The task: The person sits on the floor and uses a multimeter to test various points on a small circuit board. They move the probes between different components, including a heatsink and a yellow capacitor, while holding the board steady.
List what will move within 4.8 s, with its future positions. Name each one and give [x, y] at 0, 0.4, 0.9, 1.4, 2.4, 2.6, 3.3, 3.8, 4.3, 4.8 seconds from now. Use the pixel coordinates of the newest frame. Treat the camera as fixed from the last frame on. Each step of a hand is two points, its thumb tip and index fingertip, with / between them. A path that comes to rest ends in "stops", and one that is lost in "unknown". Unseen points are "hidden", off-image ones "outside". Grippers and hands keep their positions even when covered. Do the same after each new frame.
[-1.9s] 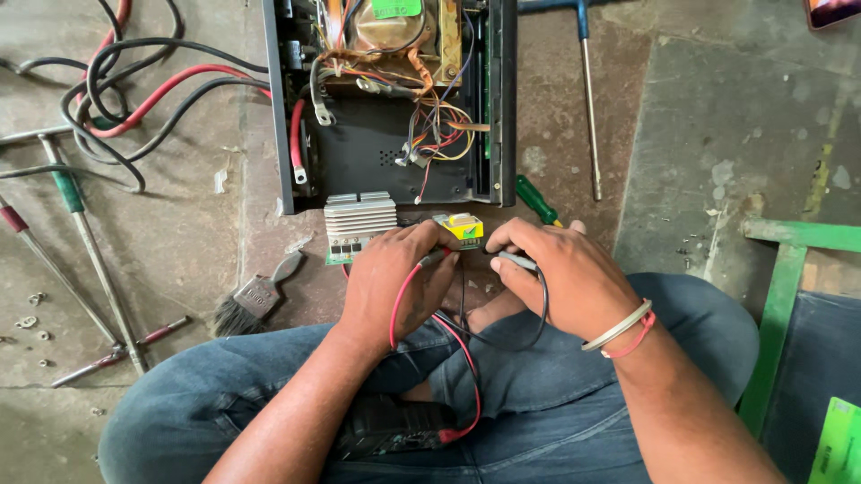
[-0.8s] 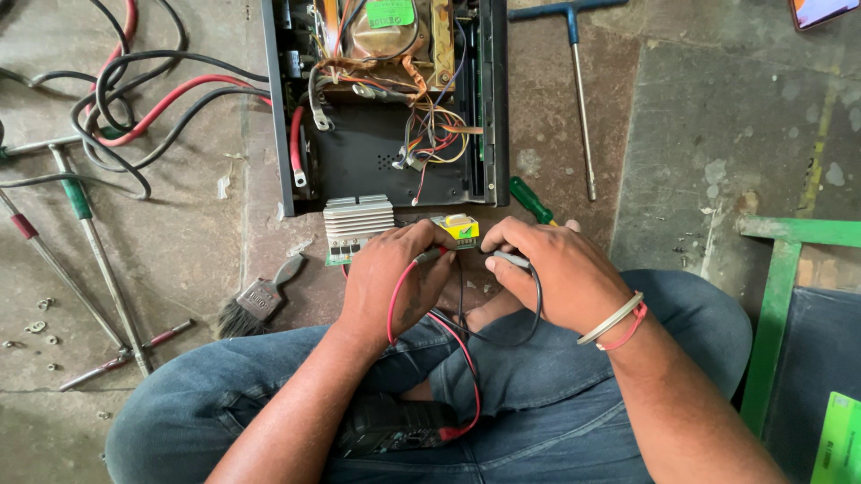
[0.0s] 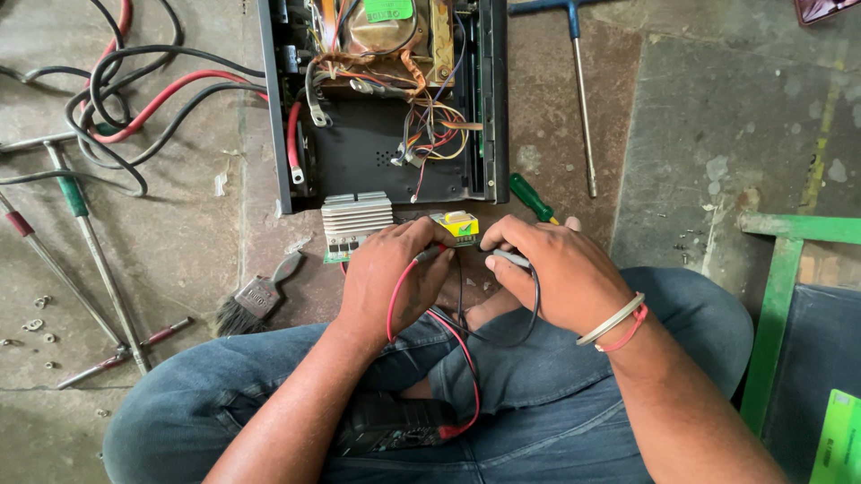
multimeter probe with red lead: [426, 254] [425, 250] [422, 249] [425, 247] [425, 235] stops
multimeter probe with black lead: [510, 257] [508, 257] [509, 257] [509, 257] [498, 247] stops
right hand: [489, 263]/[492, 245] [489, 264]/[492, 245] [489, 264]/[490, 245] [488, 263]/[489, 245] [481, 255]/[478, 233] [486, 250]/[483, 229] [482, 251]/[476, 233] [482, 251]/[479, 230] [474, 254]/[467, 232] [481, 250]/[475, 230]

